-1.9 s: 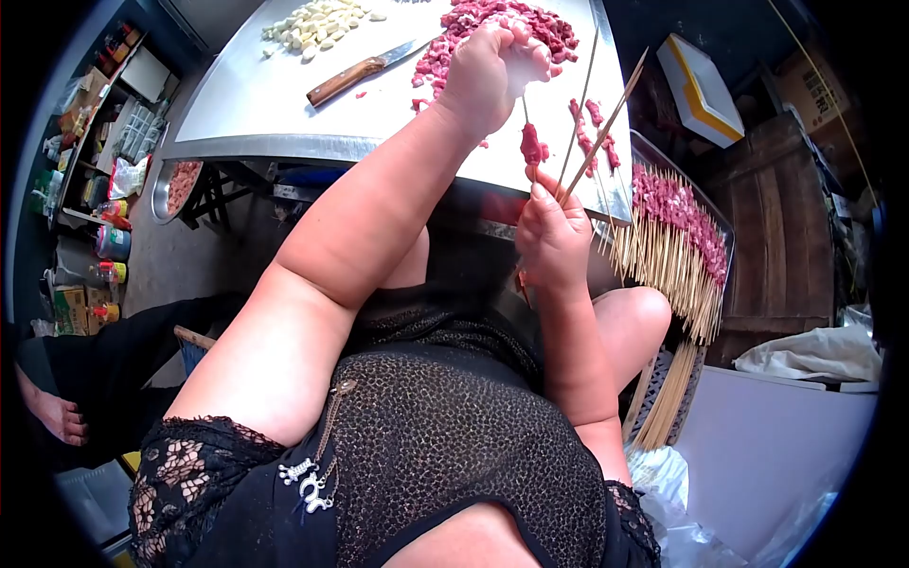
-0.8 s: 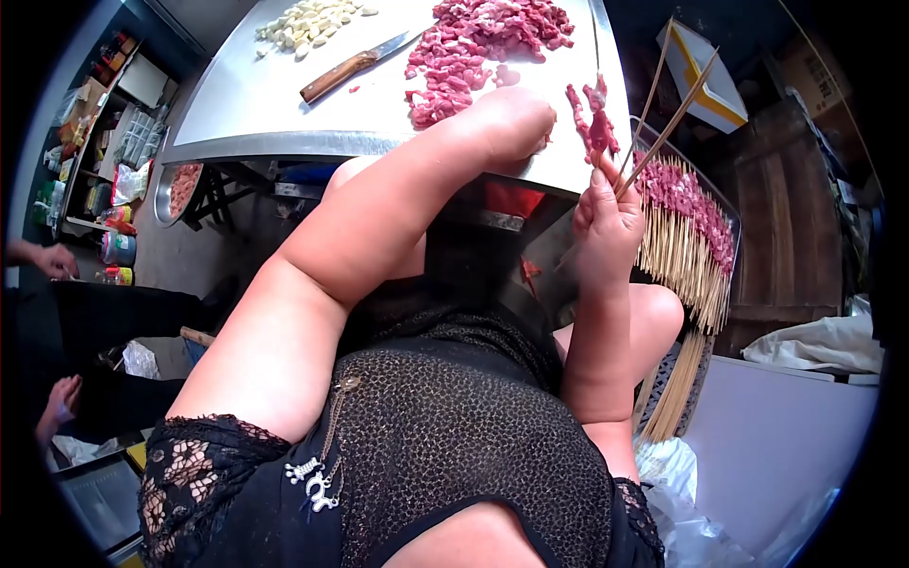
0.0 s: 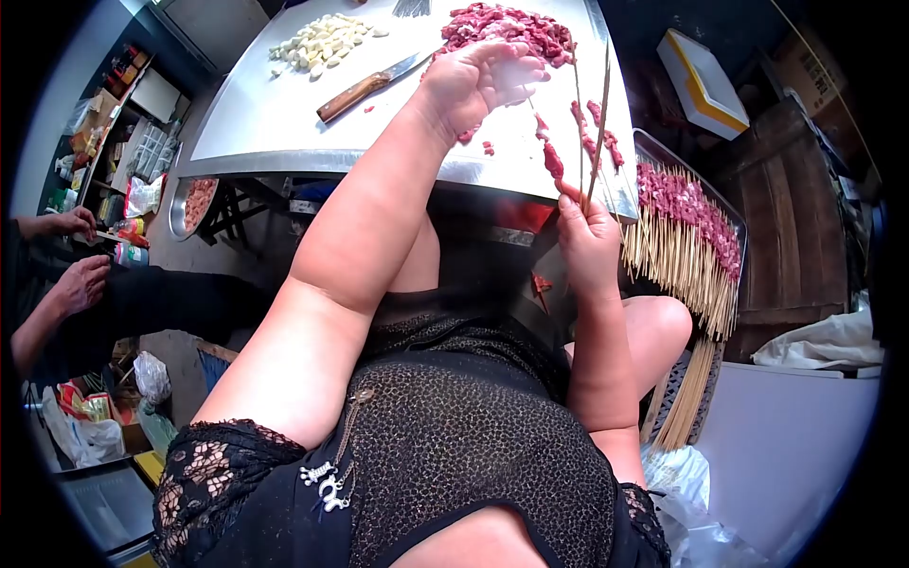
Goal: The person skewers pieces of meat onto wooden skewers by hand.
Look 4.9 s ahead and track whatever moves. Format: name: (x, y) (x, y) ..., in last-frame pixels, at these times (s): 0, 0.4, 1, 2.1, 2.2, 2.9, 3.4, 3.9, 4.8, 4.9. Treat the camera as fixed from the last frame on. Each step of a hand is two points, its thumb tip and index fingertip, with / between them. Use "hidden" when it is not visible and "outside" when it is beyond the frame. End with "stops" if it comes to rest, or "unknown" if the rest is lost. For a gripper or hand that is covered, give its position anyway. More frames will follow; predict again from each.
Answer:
wooden skewer with meat: (551, 156) (550, 153) (556, 145) (545, 152) (546, 152) (552, 152) (556, 152) (546, 133) (574, 134) (574, 134)
bunch of bare wooden skewers: (592, 135) (589, 131) (595, 119) (583, 132) (584, 133) (592, 132) (592, 129) (596, 127) (633, 152) (626, 141)
left hand: (504, 44)/(526, 51) (500, 46)/(522, 53) (541, 74)/(555, 82) (505, 53)/(520, 50) (508, 50)/(525, 52) (506, 43)/(524, 51) (527, 67)/(545, 78) (532, 67)/(544, 71) (441, 18)/(449, 21) (459, 35)/(458, 29)
right hand: (564, 201)/(558, 186) (565, 198)/(559, 183) (568, 184)/(562, 170) (560, 197)/(551, 184) (561, 197)/(554, 183) (566, 198)/(559, 185) (570, 193)/(565, 178) (562, 197)/(558, 179) (644, 188)/(650, 180) (669, 188)/(668, 179)

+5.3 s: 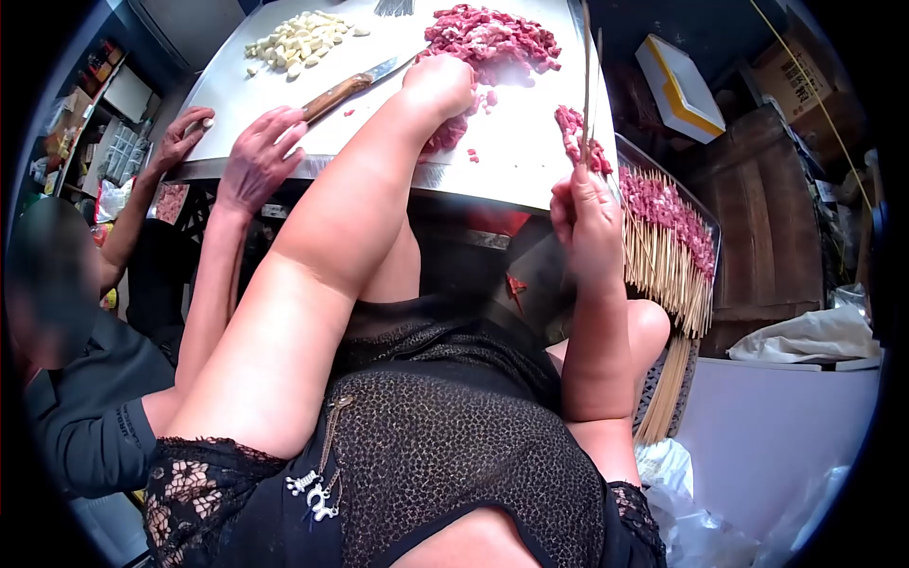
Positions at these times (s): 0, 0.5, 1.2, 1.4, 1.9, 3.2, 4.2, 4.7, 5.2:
wooden skewer with meat: hidden (552, 118) (522, 139) (524, 140) (530, 145) (525, 147) (533, 144) (568, 122) (563, 128)
bunch of bare wooden skewers: (587, 106) (573, 126) (563, 146) (563, 147) (564, 147) (562, 144) (575, 138) (613, 130) (607, 137)
left hand: (469, 99)/(467, 89) (472, 47)/(481, 45) (483, 51)/(505, 55) (493, 54)/(508, 60) (506, 62)/(520, 67) (479, 52)/(498, 57) (507, 62)/(530, 68) (521, 82)/(524, 66) (488, 99)/(468, 102)
right hand: (583, 171)/(557, 192) (569, 190)/(545, 196) (540, 213)/(543, 210) (544, 215)/(545, 209) (543, 207)/(540, 202) (543, 207)/(540, 200) (544, 201)/(540, 190) (572, 189)/(567, 177) (572, 195)/(564, 180)

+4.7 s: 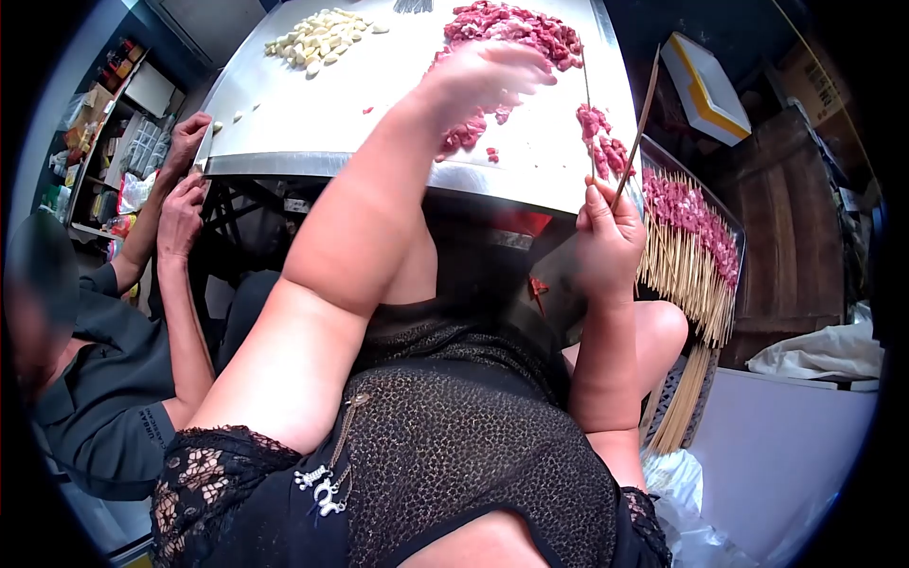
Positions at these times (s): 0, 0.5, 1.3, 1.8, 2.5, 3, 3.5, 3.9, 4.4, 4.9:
wooden skewer with meat: (589, 122) (585, 128) (545, 150) (539, 151) (543, 148) (545, 143) (547, 142) (552, 143) (556, 148) (590, 128)
bunch of bare wooden skewers: (636, 131) (629, 138) (581, 144) (576, 144) (586, 144) (589, 141) (591, 139) (591, 143) (613, 144) (646, 140)
left hand: (539, 80)/(543, 63) (508, 97)/(487, 100) (503, 58)/(521, 66) (505, 52)/(524, 59) (505, 52)/(528, 57) (511, 51)/(535, 56) (518, 53)/(535, 55) (518, 58)/(539, 60) (530, 59)/(558, 64) (460, 98)/(453, 87)
right hand: (593, 192)/(588, 179) (593, 198)/(585, 183) (566, 212)/(560, 195) (561, 214)/(555, 197) (559, 211)/(554, 196) (565, 208)/(560, 191) (567, 207)/(561, 191) (572, 207)/(566, 192) (571, 220)/(559, 202) (598, 210)/(591, 187)

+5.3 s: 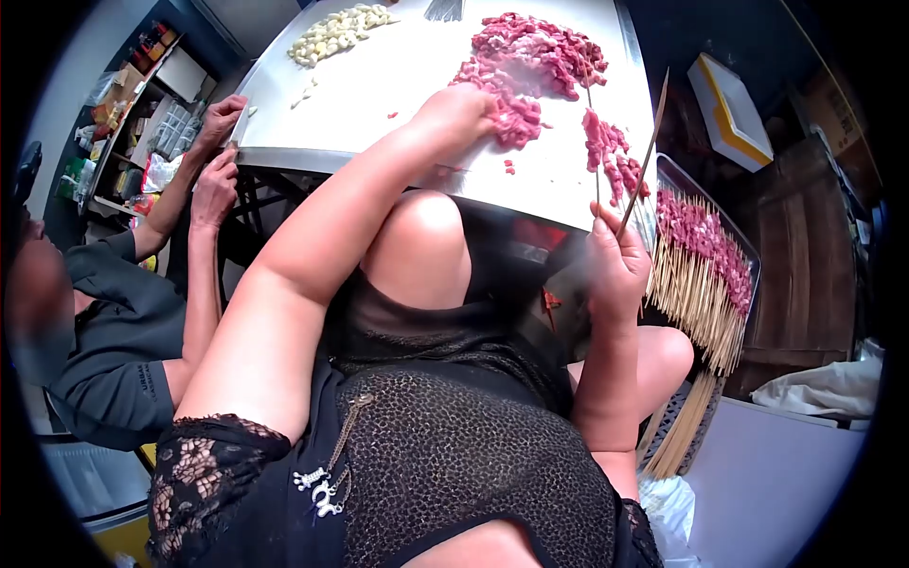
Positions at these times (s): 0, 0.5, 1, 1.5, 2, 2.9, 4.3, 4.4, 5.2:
wooden skewer with meat: (594, 145) (594, 150) (578, 167) (569, 166) (578, 161) (586, 144) (560, 161) (560, 160) (555, 148)
bunch of bare wooden skewers: (645, 156) (640, 162) (617, 170) (610, 172) (613, 163) (633, 153) (599, 164) (598, 163) (589, 162)
left hand: (491, 127)/(490, 117) (521, 58)/(523, 82) (550, 68)/(572, 83) (539, 70)/(560, 78) (552, 82)/(569, 87) (490, 94)/(484, 92) (535, 79)/(550, 85) (537, 79)/(555, 87) (544, 84)/(559, 94)
right hand: (602, 224)/(595, 204) (602, 224)/(596, 206) (590, 235)/(584, 220) (582, 237)/(575, 222) (593, 227)/(590, 213) (594, 220)/(588, 204) (579, 230)/(575, 216) (578, 228)/(575, 214) (576, 220)/(574, 203)

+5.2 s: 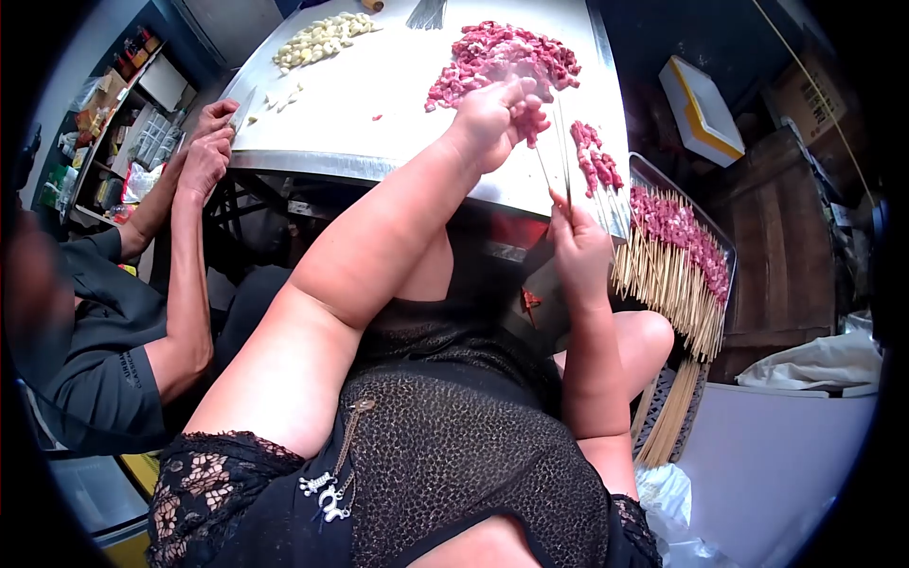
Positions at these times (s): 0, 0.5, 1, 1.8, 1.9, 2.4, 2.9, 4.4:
wooden skewer with meat: (534, 143) (539, 145) (540, 145) (580, 158) (580, 158) hidden hidden hidden
bunch of bare wooden skewers: (565, 156) (587, 148) (585, 161) (611, 169) (619, 171) (580, 125) (559, 155) (582, 161)
left hand: (523, 85)/(537, 94) (491, 60)/(549, 92) (517, 64)/(559, 94) (503, 76)/(500, 72) (522, 99)/(519, 94) (473, 123)/(457, 126) (479, 64)/(496, 80) (525, 82)/(535, 80)
right hand: (555, 209)/(552, 195) (551, 217)/(546, 200) (549, 220)/(543, 203) (631, 215)/(630, 206) (629, 210)/(630, 197) (574, 192)/(560, 195) (566, 217)/(549, 219) (554, 216)/(548, 203)

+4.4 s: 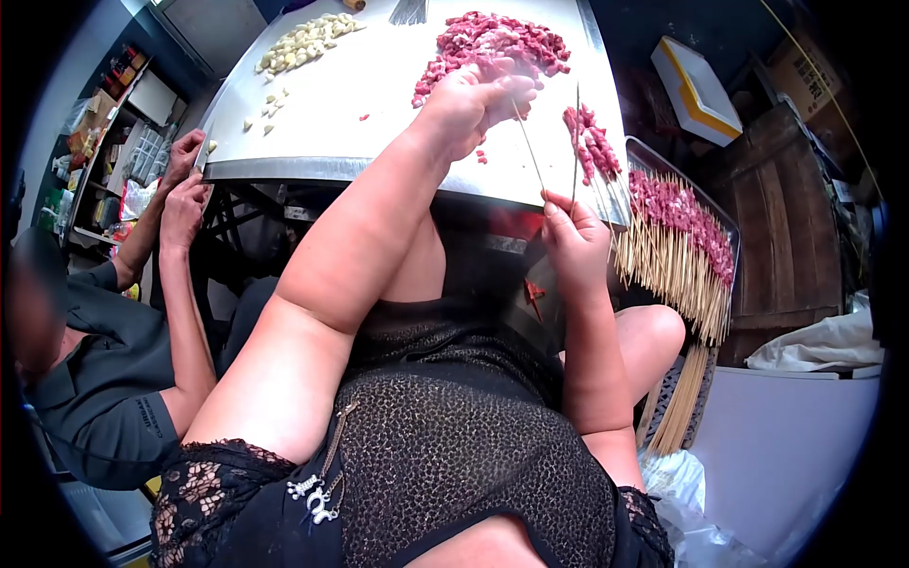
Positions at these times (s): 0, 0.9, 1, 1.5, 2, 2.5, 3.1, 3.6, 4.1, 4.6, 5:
wooden skewer with meat: (527, 142) (535, 145) (538, 147) (539, 135) (559, 122) (514, 137) (521, 139) (528, 139) (538, 132) (542, 135) (524, 140)
bunch of bare wooden skewers: (575, 148) (575, 142) (579, 146) (583, 134) (607, 130) (563, 141) (566, 141) (570, 141) (585, 143) (588, 144) (568, 143)
left hand: (510, 70)/(520, 67) (507, 78)/(527, 85) (509, 79)/(530, 88) (536, 96)/(550, 105) (454, 120)/(440, 122) (463, 68)/(473, 66) (476, 57)/(496, 63) (498, 64)/(513, 70) (518, 77)/(532, 78) (516, 68)/(511, 68) (497, 60)/(508, 67)
right hand: (550, 206)/(543, 193) (561, 209)/(558, 195) (563, 209)/(560, 195) (552, 196)/(546, 181) (573, 191)/(567, 174) (544, 205)/(536, 189) (550, 205)/(543, 191) (554, 205)/(547, 190) (554, 198)/(548, 183) (560, 202)/(555, 188) (547, 204)/(542, 191)

